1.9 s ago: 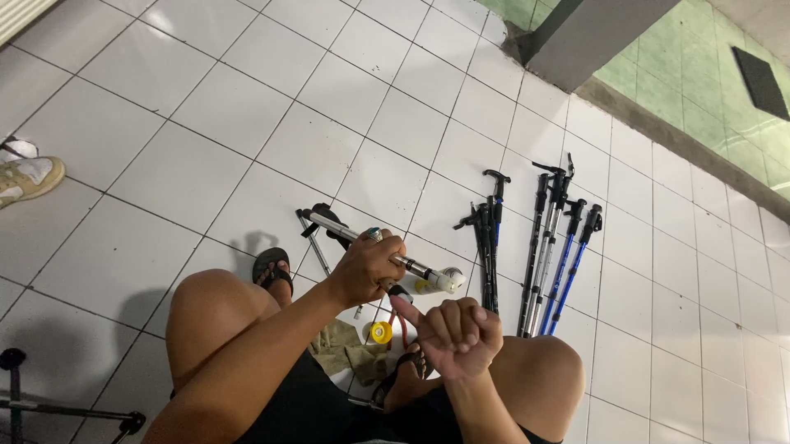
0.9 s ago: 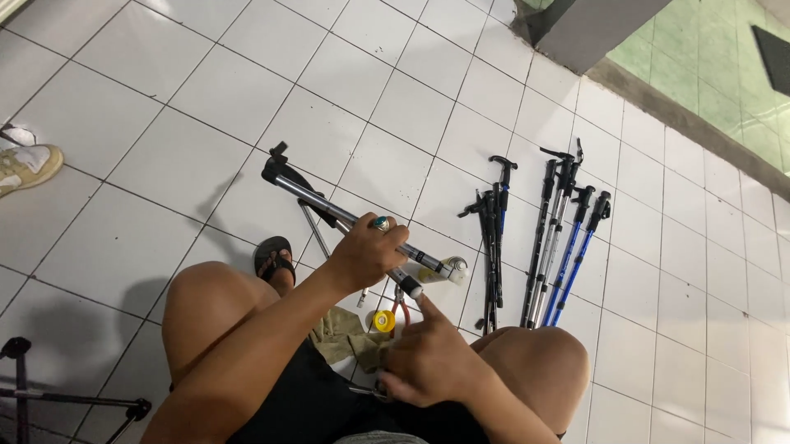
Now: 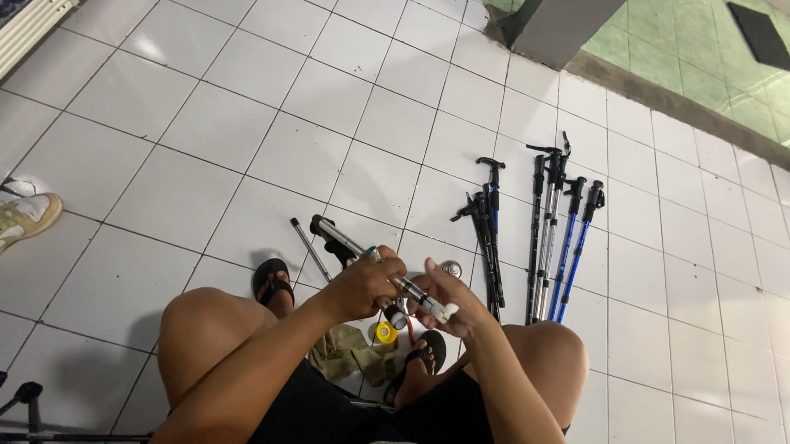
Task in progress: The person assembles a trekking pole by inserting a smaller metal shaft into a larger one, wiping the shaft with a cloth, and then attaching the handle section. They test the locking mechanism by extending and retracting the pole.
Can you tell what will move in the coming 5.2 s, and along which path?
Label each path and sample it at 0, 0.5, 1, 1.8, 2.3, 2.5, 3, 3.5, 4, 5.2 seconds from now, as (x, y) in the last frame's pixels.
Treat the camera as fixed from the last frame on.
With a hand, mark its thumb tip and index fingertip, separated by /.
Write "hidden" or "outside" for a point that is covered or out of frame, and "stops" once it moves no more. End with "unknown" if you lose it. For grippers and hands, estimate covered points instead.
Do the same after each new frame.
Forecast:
trekking pole section with black handle: (355, 269) (349, 268) (345, 284) (348, 283) (341, 276) (336, 270) (335, 286) (346, 305) (411, 392) (365, 390)
thick silver shaft with black collar: (385, 268) (438, 244) (527, 314) (573, 345) (572, 322) (572, 315) (576, 271) (548, 264) (502, 324) (462, 296)
left hand: (399, 291)/(383, 301) (390, 279)/(386, 287) (381, 283)/(389, 295) (379, 287)/(385, 294) (376, 288)/(388, 291) (376, 286)/(385, 289) (418, 295)/(406, 277) (426, 307)/(416, 290) (415, 380)/(423, 403) (370, 382)/(381, 399)
right hand: (431, 257)/(406, 289) (429, 294)/(416, 269) (451, 298)/(471, 294) (447, 324)/(463, 319) (454, 305)/(469, 301) (436, 303)/(456, 295) (485, 289)/(486, 267) (537, 289)/(527, 255) (484, 347)/(460, 348) (504, 249)/(489, 258)

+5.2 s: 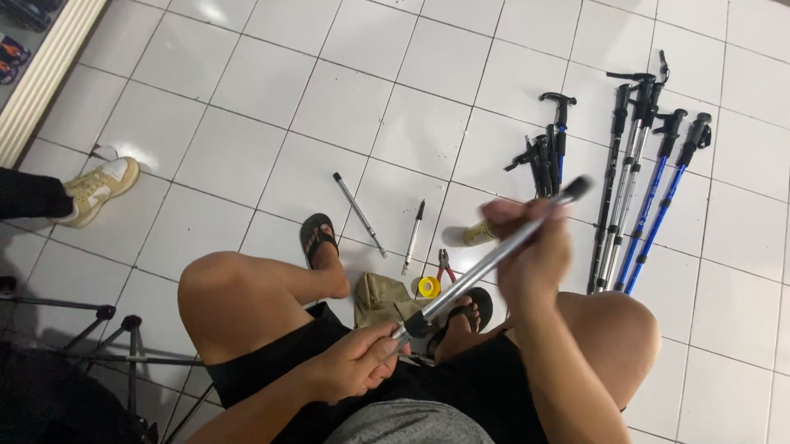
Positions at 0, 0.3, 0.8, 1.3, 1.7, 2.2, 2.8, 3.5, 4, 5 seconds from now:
trekking pole section with black handle: (390, 347) (387, 345) (385, 354) (382, 359) (379, 356) (361, 381) (366, 279) (326, 194) (300, 172) (323, 183)
thick silver shaft with black collar: (497, 255) (492, 251) (483, 257) (436, 287) (433, 276) (573, 200) (469, 239) (349, 159) (301, 141) (323, 150)
khaki cloth: (383, 302) (383, 302) (383, 302) (383, 302) (383, 302) (383, 302) (383, 302) (383, 302) (378, 289) (380, 244)
left hand: (395, 339)/(407, 356) (392, 338)/(403, 353) (391, 344)/(402, 361) (391, 332)/(407, 350) (389, 328)/(404, 346) (374, 356)/(384, 377) (394, 245)/(392, 260) (354, 166)/(359, 153) (312, 138)/(308, 136) (323, 127)/(328, 114)
right hand: (553, 200)/(532, 211) (551, 207)/(516, 221) (519, 214)/(497, 223) (445, 282)/(417, 301) (442, 264)/(419, 286) (705, 102)/(663, 120) (526, 126)/(497, 147) (377, 228)/(379, 232) (371, 293)/(377, 285) (417, 262)/(402, 231)

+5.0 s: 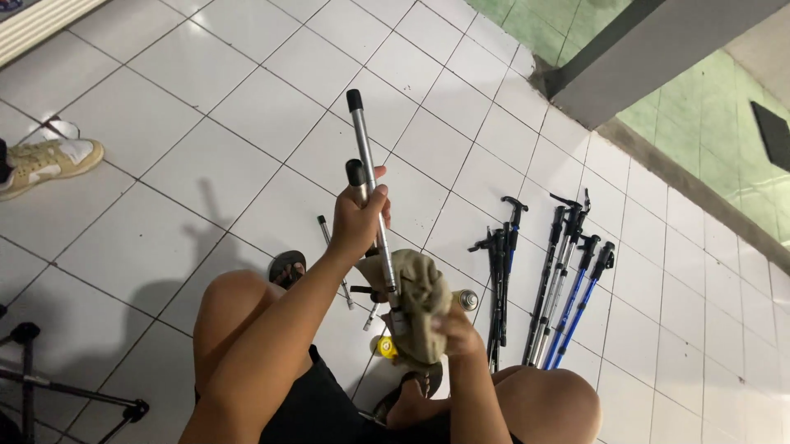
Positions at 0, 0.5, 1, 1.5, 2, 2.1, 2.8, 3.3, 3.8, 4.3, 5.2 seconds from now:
trekking pole section with black handle: (367, 234) (356, 214) (379, 221) (383, 248) (397, 295) (395, 295) (426, 298) (382, 298) (356, 265) (382, 244) (405, 291)
thick silver shaft with black collar: (375, 207) (369, 210) (393, 207) (402, 240) (480, 259) (486, 254) (521, 269) (461, 208) (396, 245) (390, 249) (390, 249)
khaki cloth: (416, 302) (412, 330) (417, 314) (457, 299) (499, 254) (506, 257) (544, 265) (427, 276) (387, 290) (385, 305) (524, 258)
left hand: (385, 189)/(388, 179) (374, 184)/(371, 168) (404, 201)/(415, 197) (410, 220)/(421, 204) (429, 296)/(420, 301) (434, 302)/(424, 307) (456, 308)/(437, 319) (421, 253)/(411, 266) (380, 241)/(383, 243) (415, 247)/(414, 251) (422, 298)/(400, 305)
right hand: (424, 323)/(411, 291) (418, 282)/(393, 273) (429, 292)/(412, 293) (468, 311)/(461, 322) (527, 200)/(522, 198) (537, 199)/(534, 196) (584, 238)/(560, 235) (385, 287)/(390, 296) (375, 289)/(376, 296) (378, 309)/(379, 314) (498, 246)/(495, 240)

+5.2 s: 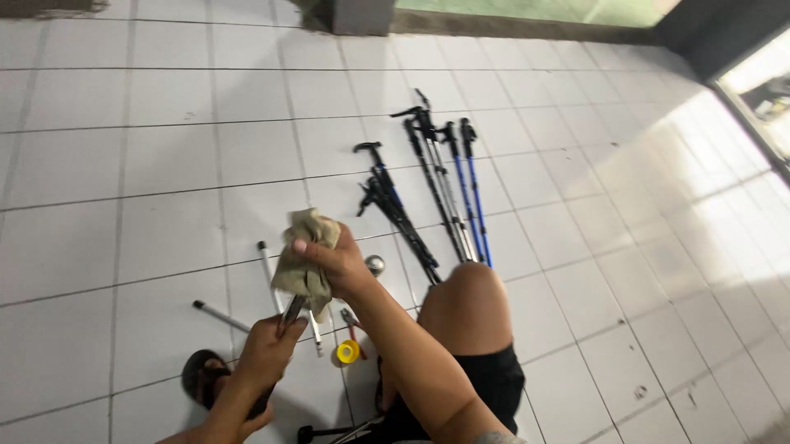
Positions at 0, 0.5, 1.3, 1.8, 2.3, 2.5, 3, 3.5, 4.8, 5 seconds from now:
trekking pole section with black handle: (284, 331) (318, 314) (331, 322) (314, 317) (289, 313) (293, 331) (288, 316) (279, 309) (188, 335) (182, 327)
khaki cloth: (306, 257) (362, 262) (388, 257) (373, 277) (380, 266) (386, 300) (393, 279) (441, 213) (274, 410) (286, 421)
left hand: (303, 323)/(291, 345) (330, 317)/(316, 333) (337, 326)/(320, 356) (329, 320)/(304, 337) (305, 322)/(276, 330) (310, 337)/(288, 349) (304, 309)/(299, 307) (270, 287)/(285, 314) (133, 306)/(181, 334) (119, 302)/(167, 332)
right hand: (302, 246)/(301, 239) (359, 269)/(367, 262) (402, 209)/(389, 219) (399, 235)/(386, 245) (384, 293)/(373, 281) (391, 309)/(386, 298) (404, 283)/(395, 281) (432, 257)/(421, 231) (264, 359)/(253, 383) (277, 324)/(238, 388)

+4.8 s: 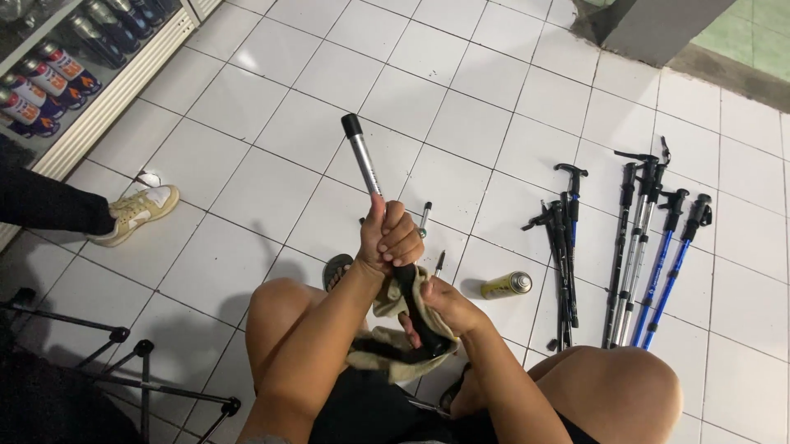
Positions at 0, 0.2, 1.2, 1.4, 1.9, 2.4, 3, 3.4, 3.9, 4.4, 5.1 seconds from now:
trekking pole section with black handle: (389, 234) (390, 226) (409, 225) (359, 205) (338, 200) (362, 198) (410, 242) (457, 282) (474, 274) (475, 294) (472, 279)
thick silver shaft with black collar: (423, 222) (423, 222) (423, 222) (423, 222) (423, 222) (421, 202) (658, 79) outside outside outside (767, 215)
khaki cloth: (397, 333) (398, 349) (414, 332) (415, 298) (388, 353) stops
left hand: (372, 191)/(383, 231) (369, 182)/(378, 223) (422, 210)/(411, 243) (379, 187)/(381, 217) (353, 196)/(358, 212) (376, 195)/(375, 210) (447, 229)/(445, 233) (494, 269)/(485, 284) (499, 262)/(496, 281) (511, 267)/(512, 290) (493, 255)/(486, 281)
right hand: (417, 291)/(393, 302) (434, 272)/(380, 297) (405, 302)/(400, 288) (404, 304)/(403, 314) (410, 332)/(412, 332) (410, 281)/(415, 277) (517, 180)/(525, 161) (586, 241)/(601, 221) (574, 240)/(581, 225) (638, 216)/(607, 192) (570, 245)/(570, 218)

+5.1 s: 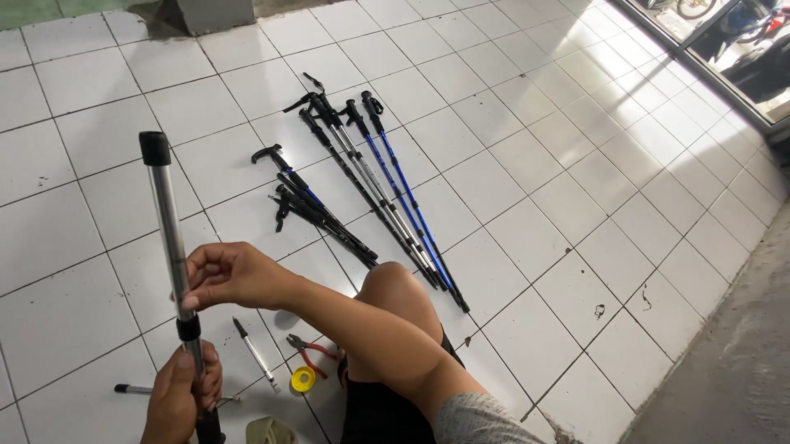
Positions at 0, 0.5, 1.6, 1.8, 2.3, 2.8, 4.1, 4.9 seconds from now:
trekking pole section with black handle: (197, 382) (209, 405) (244, 413) (232, 416) (218, 401) (171, 440) outside outside
thick silver shaft with black collar: (170, 228) (176, 241) (151, 306) (154, 308) (140, 324) outside outside outside
thin silver shaft with black collar: (143, 391) (143, 391) (143, 391) (143, 391) (143, 391) (143, 391) (143, 391) (198, 392)
left hand: (190, 346)/(219, 363) (199, 349)/(225, 364) (228, 350)/(247, 357) (236, 343)/(235, 363) (221, 344)/(219, 361) (193, 362)/(191, 392) outside outside
right hand: (193, 306)/(175, 281) (200, 305)/(169, 281) (207, 266)/(203, 317) (204, 274)/(197, 319) (188, 290)/(176, 327) (134, 407)/(109, 420) (244, 360)/(238, 354) (232, 404)/(236, 392)

